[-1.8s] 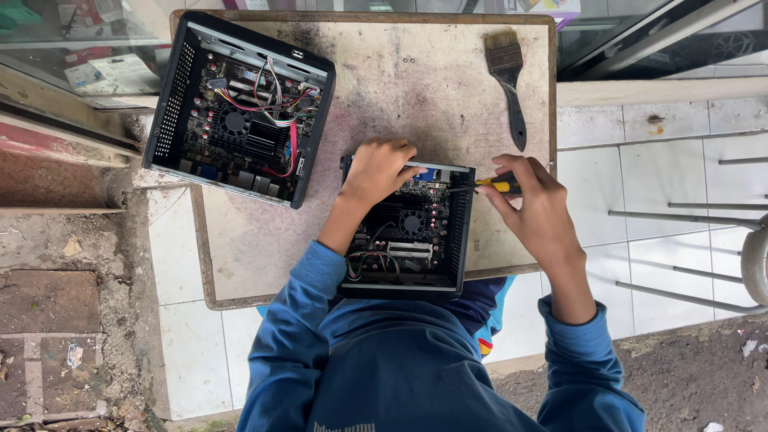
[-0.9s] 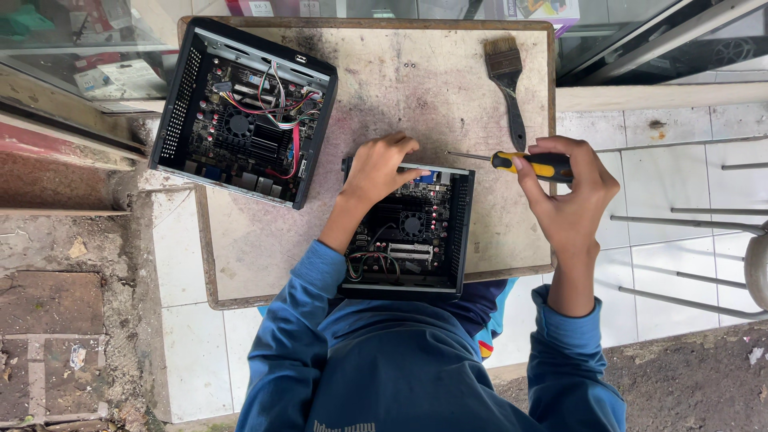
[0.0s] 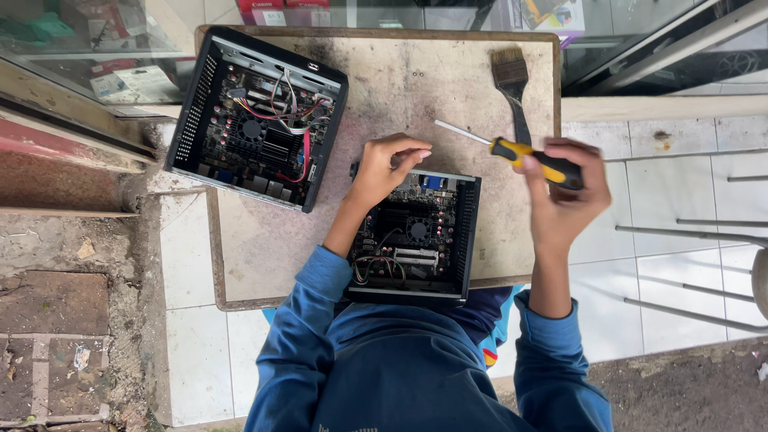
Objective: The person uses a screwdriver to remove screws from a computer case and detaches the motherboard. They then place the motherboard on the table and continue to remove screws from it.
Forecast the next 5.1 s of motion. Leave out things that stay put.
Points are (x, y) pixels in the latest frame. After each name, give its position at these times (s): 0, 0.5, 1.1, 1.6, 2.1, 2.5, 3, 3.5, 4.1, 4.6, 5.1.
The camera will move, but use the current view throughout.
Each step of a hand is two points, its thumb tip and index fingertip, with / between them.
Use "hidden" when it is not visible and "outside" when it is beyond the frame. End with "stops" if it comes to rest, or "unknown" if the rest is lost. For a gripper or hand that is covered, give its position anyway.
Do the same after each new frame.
yellow and black screwdriver: (518, 155) (486, 139) (445, 175) (427, 186) (457, 149) (436, 52) (423, 65) (421, 66) (540, 99) (487, 184) (493, 174)
motherboard with black fan: (408, 232) (408, 232) (408, 232) (408, 232) (408, 232) (408, 232) (408, 232) (408, 232) (408, 232) (408, 232) (403, 216)
left hand: (427, 153)/(435, 147) (395, 159)/(408, 156) (404, 172)/(407, 145) (401, 172)/(409, 147) (404, 170)/(410, 148) (405, 169)/(413, 160) (404, 170)/(412, 162) (405, 171)/(413, 165) (394, 171)/(406, 163) (353, 191)/(355, 170) (408, 239)/(404, 198)
right hand: (525, 154)/(547, 154) (505, 153)/(475, 151) (413, 176)/(418, 168) (415, 173)/(414, 167) (442, 134)/(444, 132) (430, 62)/(437, 57) (425, 74)/(427, 65) (425, 76)/(426, 65) (514, 102)/(514, 120) (463, 203)/(476, 205) (457, 178)/(477, 191)

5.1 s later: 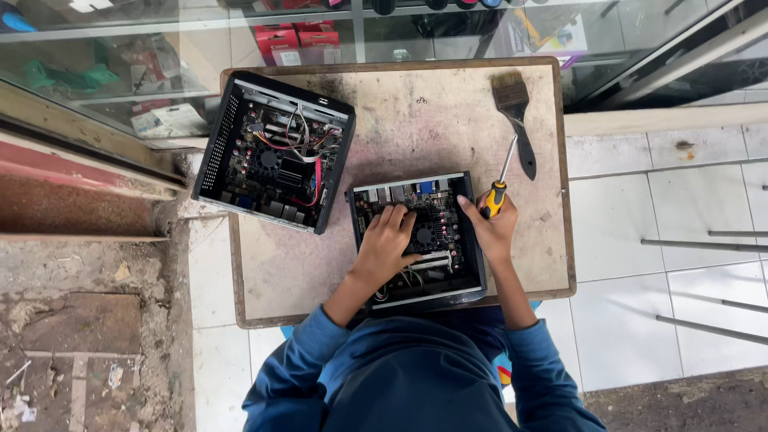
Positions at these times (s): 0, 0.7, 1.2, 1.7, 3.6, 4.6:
yellow and black screwdriver: (497, 192) (503, 192) (499, 219) (486, 211) (556, 213) (522, 243)
motherboard with black fan: (412, 235) (418, 240) (418, 238) (426, 239) (453, 247) (406, 230)
left hand: (418, 257)/(412, 217) (423, 263)/(421, 229) (424, 260)/(423, 227) (431, 264)/(423, 228) (386, 239)/(419, 249) (396, 267)/(391, 234)
right hand: (462, 196)/(482, 209) (480, 190)/(485, 206) (473, 222)/(473, 226) (451, 224)/(471, 233) (517, 231)/(517, 219) (504, 249)/(511, 249)

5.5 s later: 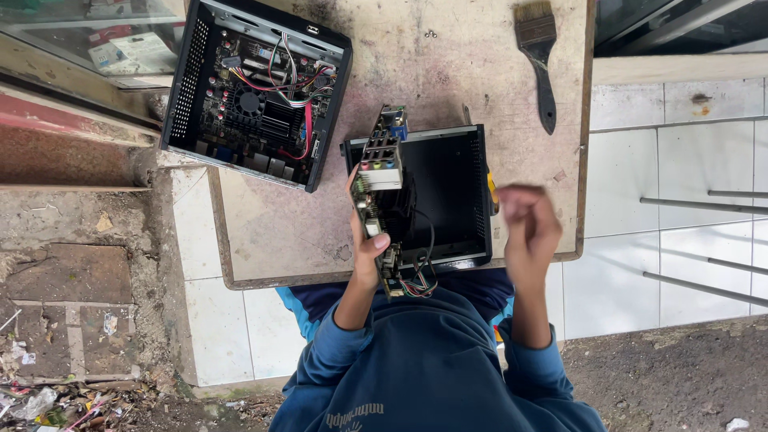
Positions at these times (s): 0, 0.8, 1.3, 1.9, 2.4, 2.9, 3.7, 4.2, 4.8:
open black computer case: (419, 202) (419, 202) (419, 202) (419, 202) (419, 202) (412, 164) stops
motherboard with black fan: (386, 202) (421, 200) (426, 192) (425, 195) (403, 203) (403, 165) (389, 173) stops
left hand: (392, 234)/(361, 180) (434, 221)/(397, 147) (423, 221)/(410, 145) (414, 225)/(411, 147) (391, 217)/(393, 141) (391, 176)/(400, 94) (378, 182)/(388, 104) stops
right hand: (506, 202)/(494, 196) (418, 278)/(418, 273) (413, 272)/(416, 270) (422, 274)/(424, 272) (448, 254)/(446, 256) (427, 194)/(427, 194) (408, 258)/(404, 240) (386, 245)/(389, 251) (385, 246)/(387, 250)

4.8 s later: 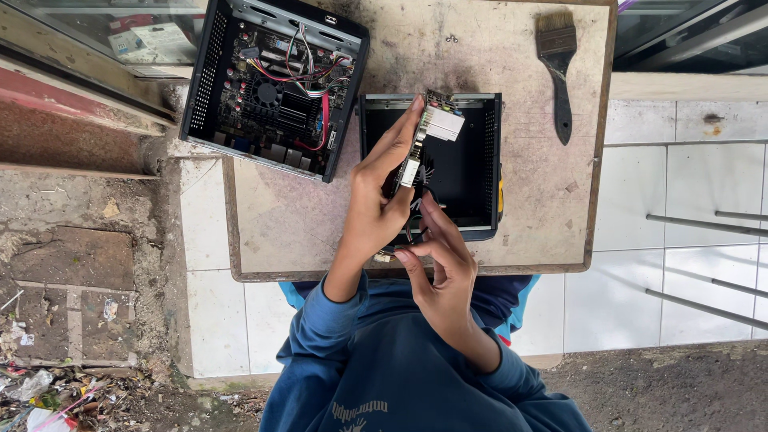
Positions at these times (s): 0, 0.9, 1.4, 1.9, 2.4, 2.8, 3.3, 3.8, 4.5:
yellow and black screwdriver: (502, 197) (502, 197) (502, 197) (502, 197) (502, 197) (502, 197) (502, 197) (502, 197) (564, 223)
motherboard with black fan: (418, 173) (394, 175) (342, 179) (380, 189) (426, 183) (425, 212) (419, 214) stops
left hand: (405, 182)/(422, 104) (384, 185)/(400, 106) (326, 232)/(256, 129) (329, 224)/(314, 210) (376, 192)/(350, 112) (384, 197)/(352, 168) (375, 198)/(353, 174) (372, 195)/(354, 163) (371, 196)/(350, 164)
right hand: (401, 247)/(404, 252) (419, 252)/(424, 252) (496, 205)/(488, 203) (510, 214)/(476, 192) (504, 200)/(484, 186) (479, 225)/(486, 203) (469, 238)/(483, 205) (506, 219)/(505, 202) (597, 217)/(607, 211)

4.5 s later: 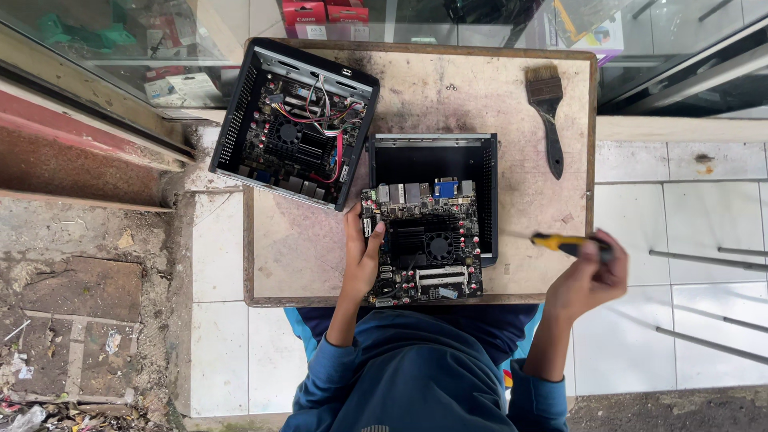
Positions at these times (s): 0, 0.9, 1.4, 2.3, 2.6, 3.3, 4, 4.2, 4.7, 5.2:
yellow and black screwdriver: (557, 242) (498, 242) (471, 227) (425, 242) (426, 234) (439, 207) (451, 206) (437, 225) (437, 242) (435, 238)
left hand: (380, 221)/(362, 192) (382, 224)/(368, 201) (374, 224)/(369, 205) (409, 235)/(419, 207) (428, 243)/(434, 235) (455, 226)/(436, 207) (460, 219)/(448, 197) (454, 240)/(460, 193) (458, 247)/(440, 226) (441, 232)/(453, 210)
right hand: (590, 241)/(598, 235) (562, 260)/(533, 228) (522, 238)/(499, 221) (450, 270)/(421, 239) (460, 231)/(413, 227) (436, 215)/(441, 192) (430, 218)/(459, 187) (434, 231)/(432, 210) (439, 267)/(421, 221) (455, 236)/(421, 229)

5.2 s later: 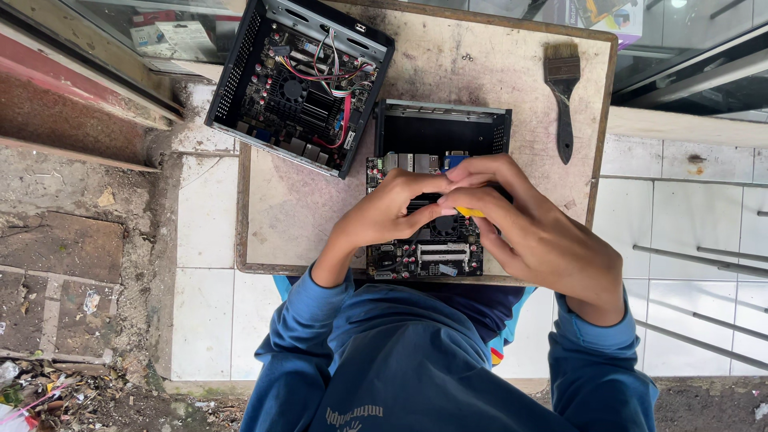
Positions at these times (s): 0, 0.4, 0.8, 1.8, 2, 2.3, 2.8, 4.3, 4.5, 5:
yellow and black screwdriver: (466, 211) (477, 189) (465, 198) (484, 198) (505, 199) (542, 206) (565, 207) (469, 210) (470, 198) (469, 201)
left hand: (454, 210)/(469, 188) (473, 207)/(468, 186) (475, 218)/(458, 183) (429, 212)/(437, 201) (434, 216)/(434, 206) (419, 205)/(424, 215) (412, 205)/(426, 212) (448, 214)/(448, 217) (455, 212)/(445, 208) (442, 212)/(450, 212)
right hand: (476, 213)/(442, 203) (453, 197)/(478, 156) (452, 220)/(450, 166) (480, 203)/(479, 173) (502, 204)/(511, 175) (539, 208)/(567, 183) (561, 208)/(605, 184) (454, 225)/(458, 186) (460, 202)/(462, 169) (465, 209)/(461, 175)

